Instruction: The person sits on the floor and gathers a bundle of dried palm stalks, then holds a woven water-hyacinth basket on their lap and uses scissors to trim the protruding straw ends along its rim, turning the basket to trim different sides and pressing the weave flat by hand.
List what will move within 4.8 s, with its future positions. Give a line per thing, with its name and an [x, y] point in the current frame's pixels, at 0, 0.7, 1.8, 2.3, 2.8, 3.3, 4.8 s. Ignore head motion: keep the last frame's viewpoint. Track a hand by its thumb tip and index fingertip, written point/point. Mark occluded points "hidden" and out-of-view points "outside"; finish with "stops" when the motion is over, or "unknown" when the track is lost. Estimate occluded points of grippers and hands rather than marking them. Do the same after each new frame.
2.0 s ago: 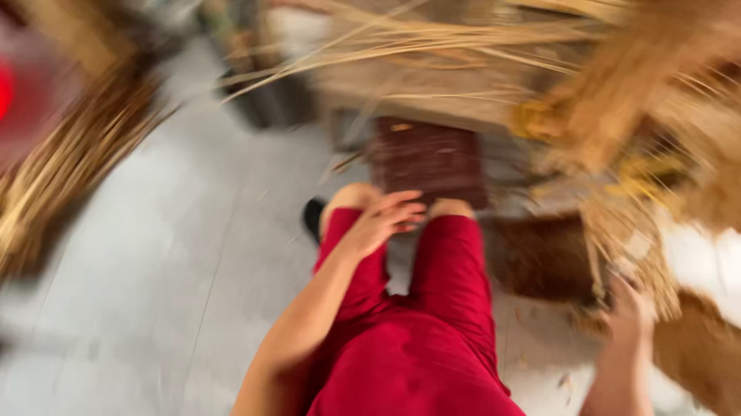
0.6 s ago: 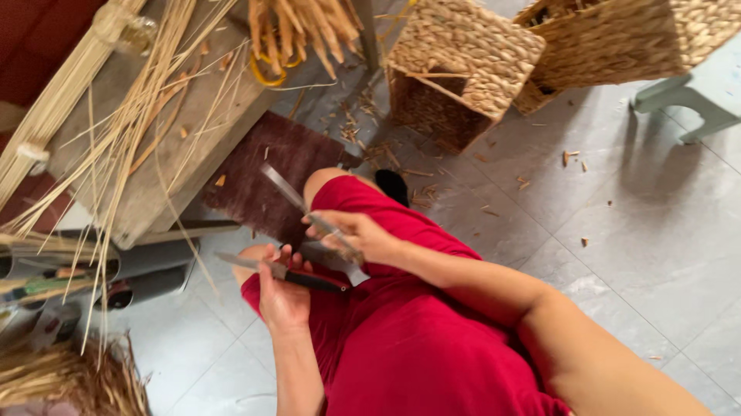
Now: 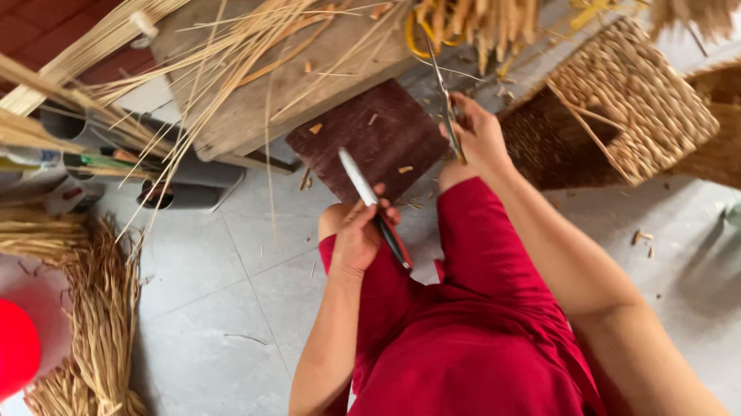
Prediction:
knife with red and black handle: [375, 208] [363, 180] [321, 46] [323, 53] stops
all-metal scissors: [447, 106] [382, 26] stops
yellow-handled scissors: [424, 29] [426, 30] [423, 30] [512, 197] [599, 200] [667, 179] outside
large woven basket with yellow rim: [709, 121] [709, 121] [709, 121] [709, 121] [709, 121] [709, 121] outside
left hand: [373, 204]/[381, 187] [364, 181]/[371, 164] [332, 110]/[323, 86] [334, 165]/[335, 153] [385, 189]/[392, 179] [432, 170]/[442, 162] [428, 160]/[434, 154]
right hand: [443, 126]/[450, 96] [436, 9]/outside [425, 22]/[432, 9] [495, 199]/[505, 168] [597, 178]/[608, 184] [695, 152]/[682, 148] outside

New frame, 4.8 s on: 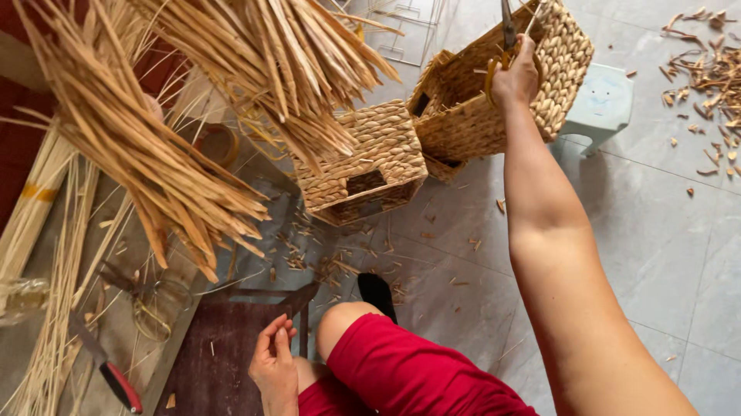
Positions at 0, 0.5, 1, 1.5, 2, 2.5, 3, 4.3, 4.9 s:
yellow-handled scissors: [508, 49] [539, 78] [637, 146] [552, 162] [441, 182] [290, 210] [341, 208] [377, 343] outside
large woven basket with yellow rim: [500, 87] [509, 103] [563, 171] [692, 218] [472, 312] outside outside outside outside
left hand: [281, 329]/[284, 317] [284, 324]/[284, 312] [281, 327]/[281, 315] [308, 327]/[309, 313] outside outside outside outside outside
right hand: [498, 52]/[525, 26] [519, 95]/[542, 82] [614, 138]/[636, 135] outside [512, 152]/[520, 139] [243, 248]/[254, 233] [307, 207]/[305, 196] [371, 360]/[354, 342] [359, 409]/outside

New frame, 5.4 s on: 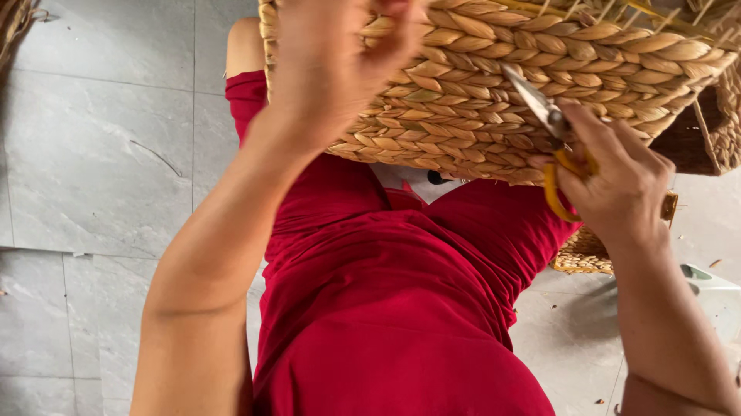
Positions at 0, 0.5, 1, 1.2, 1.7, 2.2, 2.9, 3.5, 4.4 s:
yellow-handled scissors: [560, 136] [539, 185] [495, 218] [457, 197] [428, 180] [423, 215] [555, 238] [552, 229] [553, 196]
right hand: [542, 153]/[572, 105] [512, 205]/[541, 151] [483, 247]/[474, 190] [449, 229]/[446, 181] [402, 211]/[419, 171] [418, 235]/[416, 199] [520, 253]/[573, 223] [518, 233]/[571, 210] [533, 215]/[563, 173]

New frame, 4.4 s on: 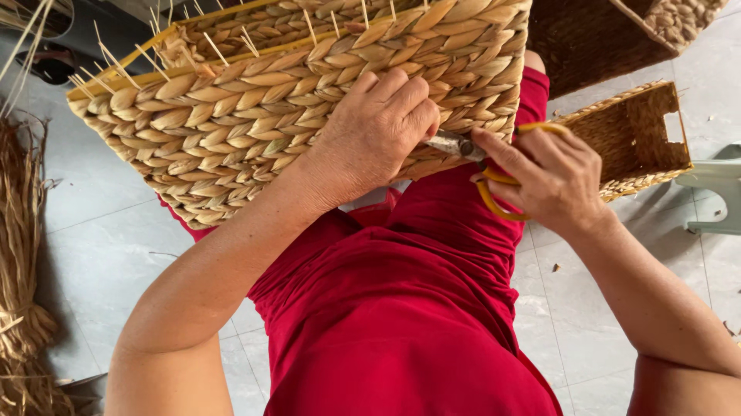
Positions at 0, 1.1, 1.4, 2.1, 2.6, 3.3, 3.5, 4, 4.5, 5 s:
yellow-handled scissors: [489, 157] [552, 108] [535, 95] [531, 80] [523, 78] [492, 80] [502, 73] [461, 64] [441, 74] [416, 80]
large woven basket with yellow rim: [313, 98] [298, 70] [301, 78] [287, 84] [283, 97] [262, 106] [259, 110] [244, 110] [249, 110] [217, 113]
left hand: [423, 125]/[423, 125] [381, 79]/[368, 26] [375, 60]/[369, 59] [353, 45]/[353, 34] [353, 132]/[354, 107] [363, 143]/[364, 116] [354, 151]/[356, 125] [340, 157]/[341, 129] [346, 162]/[347, 130] [292, 149]/[284, 122]
right hand: [484, 181]/[480, 134] [539, 147]/[542, 79] [542, 133]/[525, 63] [526, 118]/[519, 51] [508, 126]/[506, 53] [492, 114]/[489, 59] [501, 111]/[493, 51] [464, 105]/[469, 35] [442, 112]/[462, 64] [418, 145]/[435, 58]

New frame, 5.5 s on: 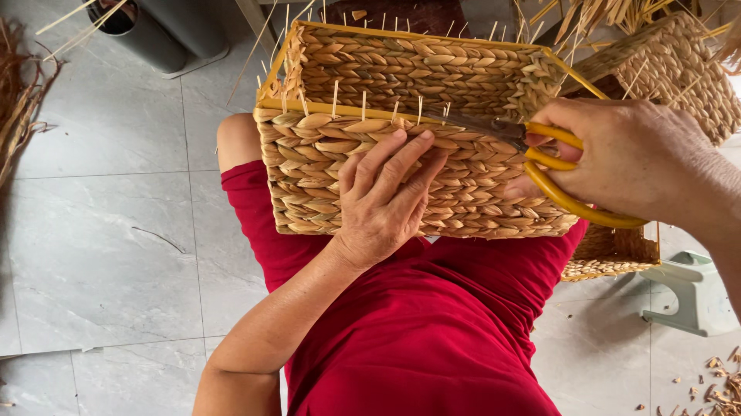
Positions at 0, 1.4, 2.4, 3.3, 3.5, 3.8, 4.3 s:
yellow-handled scissors: [528, 141] [508, 134] [499, 129] [479, 117] [474, 117] [483, 108] [439, 106]
left hand: [428, 174]/[442, 152] [415, 174]/[428, 152] [401, 165]/[409, 140] [388, 159]/[394, 133] [387, 161]/[393, 133] [372, 159]/[371, 131] [355, 153]/[355, 125]
right hand: [526, 178]/[549, 136] [501, 190]/[535, 128] [492, 190]/[523, 119] [469, 181]/[505, 109] [463, 177]/[498, 113] [469, 164]/[510, 108] [431, 163]/[464, 99]

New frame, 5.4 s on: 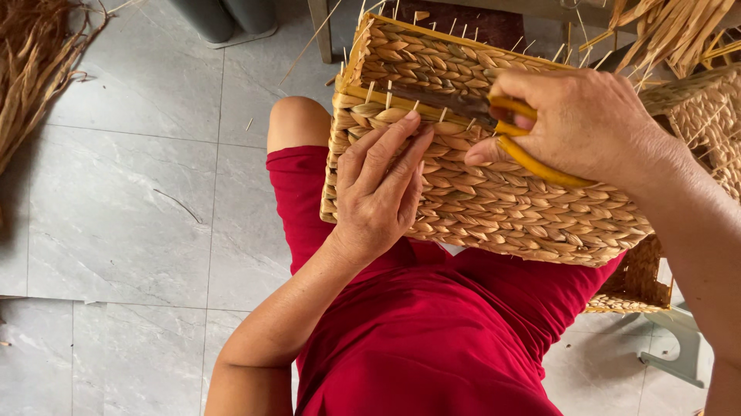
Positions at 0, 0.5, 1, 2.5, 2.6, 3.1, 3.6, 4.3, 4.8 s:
yellow-handled scissors: [493, 116] [464, 106] [601, 94] [560, 191] [558, 190] [557, 208] [461, 206] [501, 253] [570, 245]
large woven basket with yellow rim: [492, 136] [487, 138] [492, 143] [523, 149] [523, 150] [522, 148] [516, 148] [520, 152] [503, 154]
left hand: [418, 157]/[428, 129] [418, 159]/[428, 131] [364, 117]/[360, 76] [495, 138]/[488, 136] [495, 139]/[488, 136] [395, 53]/[391, 33] [389, 125]/[383, 111] [420, 138]/[431, 79] [517, 154]/[510, 138]
right hand: [469, 166]/[513, 107] [445, 160]/[482, 94] [544, 113]/[578, 81] [527, 216]/[580, 178] [526, 214]/[577, 175] [525, 226]/[560, 195] [458, 211]/[463, 182] [497, 254]/[507, 232] [564, 251]/[580, 227]

